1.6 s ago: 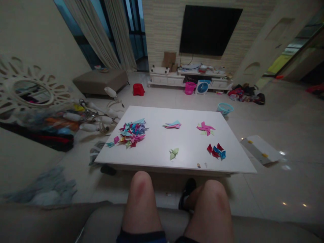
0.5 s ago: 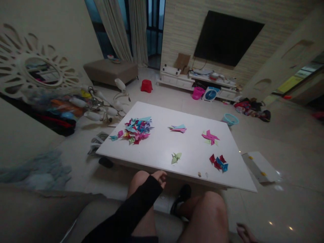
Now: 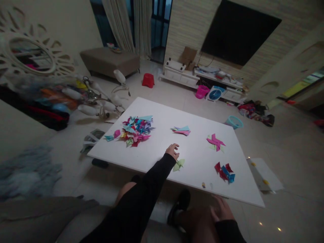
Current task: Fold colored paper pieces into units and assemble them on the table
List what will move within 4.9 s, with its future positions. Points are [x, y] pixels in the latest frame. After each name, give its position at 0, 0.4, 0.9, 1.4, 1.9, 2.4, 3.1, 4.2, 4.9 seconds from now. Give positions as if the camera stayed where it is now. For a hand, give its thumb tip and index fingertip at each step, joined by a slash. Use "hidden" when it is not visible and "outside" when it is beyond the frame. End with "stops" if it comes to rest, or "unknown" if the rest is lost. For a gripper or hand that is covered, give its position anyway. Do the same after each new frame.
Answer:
light green paper crane: [179, 165] [177, 165] [181, 156] [189, 146] [188, 145] [188, 145] [186, 145] [180, 158] [178, 157]
magenta paper crane: [144, 138] [144, 138] [144, 138] [144, 138] [144, 138] [144, 138] [144, 138] [146, 137] [173, 137]
left hand: [178, 156]/[179, 149] [172, 143]/[174, 140] [176, 144]/[177, 142] [187, 147]/[185, 147] [188, 147]/[184, 147] [187, 146]/[184, 147] [179, 142]/[177, 142] [152, 139]/[149, 136] [173, 141]/[173, 136]
right hand: [210, 204]/[210, 197] [179, 169]/[178, 166] [186, 158]/[185, 156] [191, 148]/[193, 148] [189, 148]/[191, 148] [187, 148]/[190, 147] [189, 146]/[188, 149] [184, 155]/[183, 156] [183, 154]/[181, 155]

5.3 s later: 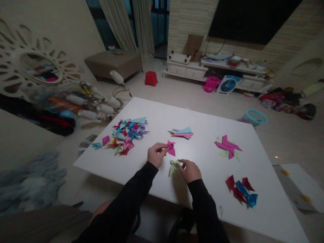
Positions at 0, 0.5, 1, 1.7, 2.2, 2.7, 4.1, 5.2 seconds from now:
light green paper crane: [174, 167] [166, 172] stops
magenta paper crane: [171, 148] [178, 158] [194, 180] [178, 170] [173, 172] stops
light pink paper crane: [128, 142] [128, 142] [128, 142] [128, 142] [128, 142] [128, 142] hidden [181, 162]
left hand: [170, 148]/[169, 148] [178, 157]/[173, 156] [172, 162]/[172, 160] [169, 155]/[171, 154] [155, 155]/[156, 155] [141, 152]/[137, 153] unknown
right hand: [180, 165]/[178, 162] [181, 160]/[180, 157] [196, 181]/[195, 181] [181, 172]/[178, 174] [176, 173]/[175, 172] [186, 168]/[187, 166] [189, 167]/[189, 167] [183, 166]/[183, 167]

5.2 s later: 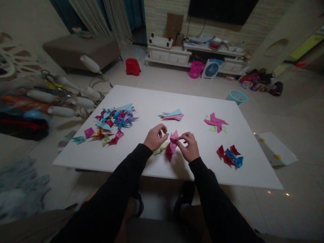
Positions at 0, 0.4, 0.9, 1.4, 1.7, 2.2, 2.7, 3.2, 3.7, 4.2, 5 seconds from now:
light pink paper crane: [174, 138] [175, 138] [180, 143] [175, 148] [175, 147] [174, 147] [174, 147] [175, 147] [175, 147] [175, 147] [174, 152]
dark pink folded paper unit: [119, 134] [119, 134] [119, 134] [119, 134] [119, 134] [119, 134] [119, 134] hidden hidden hidden [168, 144]
left hand: [169, 135]/[167, 134] [173, 138]/[173, 139] [167, 135]/[169, 132] [163, 136]/[167, 134] [163, 136]/[167, 134] [162, 136]/[165, 135] [160, 136]/[161, 135] [136, 133]/[126, 133] unknown
right hand: [176, 140]/[177, 141] [177, 139]/[177, 141] [181, 143]/[183, 145] [177, 149]/[178, 148] [177, 149]/[177, 149] [177, 148]/[176, 148] [176, 148]/[176, 149] [176, 148]/[176, 149] [177, 148]/[177, 149] [176, 147]/[177, 148] [175, 144]/[175, 145]

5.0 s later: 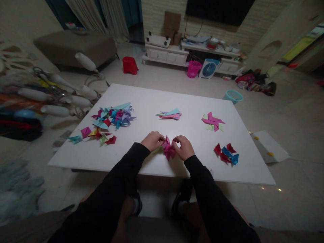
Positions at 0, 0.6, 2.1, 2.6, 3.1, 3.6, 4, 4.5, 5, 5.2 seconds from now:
dark pink folded paper unit: [167, 143] [170, 143] [172, 141] [216, 135] [223, 147] stops
small green folded paper unit: [103, 140] [103, 140] [103, 140] [103, 140] [103, 140] [103, 140] [103, 140] [101, 140] [148, 140] [173, 140]
left hand: [163, 142]/[166, 143] [167, 144]/[170, 141] [172, 142]/[173, 140] [168, 137]/[169, 136] [163, 137]/[166, 136] [162, 137]/[167, 141] unknown
right hand: [174, 142]/[173, 144] [173, 144]/[171, 143] [173, 143]/[172, 144] [216, 133]/[216, 135] [225, 144]/[226, 145] [220, 136]/[220, 129] unknown

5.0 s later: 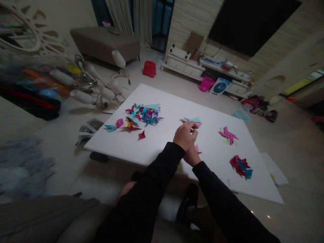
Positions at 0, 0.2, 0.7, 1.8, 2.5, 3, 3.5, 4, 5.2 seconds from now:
small green folded paper unit: [182, 141] [206, 144] [210, 142] [207, 140] [206, 141] [205, 142] [205, 142] [205, 141] [237, 169]
left hand: [193, 130]/[198, 130] [199, 138]/[204, 137] [215, 147]/[217, 143] [210, 142]/[211, 139] [211, 143]/[210, 141] [209, 143]/[209, 141] [210, 143]/[210, 141] [211, 143]/[209, 139] [199, 140]/[201, 139]
right hand: [183, 146]/[182, 146] [207, 145]/[207, 148] [217, 142]/[215, 144] [213, 143]/[213, 143] [212, 143]/[212, 143] [212, 143]/[212, 143] [211, 144]/[210, 145] [212, 144]/[212, 146] [205, 148]/[203, 148]

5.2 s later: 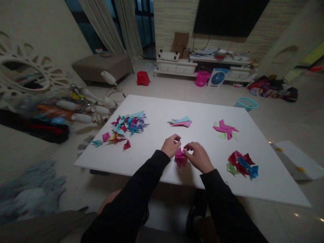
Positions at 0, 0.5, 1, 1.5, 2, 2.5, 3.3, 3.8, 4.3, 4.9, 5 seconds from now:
red folded paper unit: [127, 144] hidden hidden hidden [165, 142] [186, 147] [187, 151] stops
left hand: [179, 142]/[181, 140] [148, 142]/[143, 140] [135, 146]/[130, 147] [136, 146]/[133, 148] [159, 146]/[160, 144] [180, 149]/[182, 150] [181, 152]/[183, 153] stops

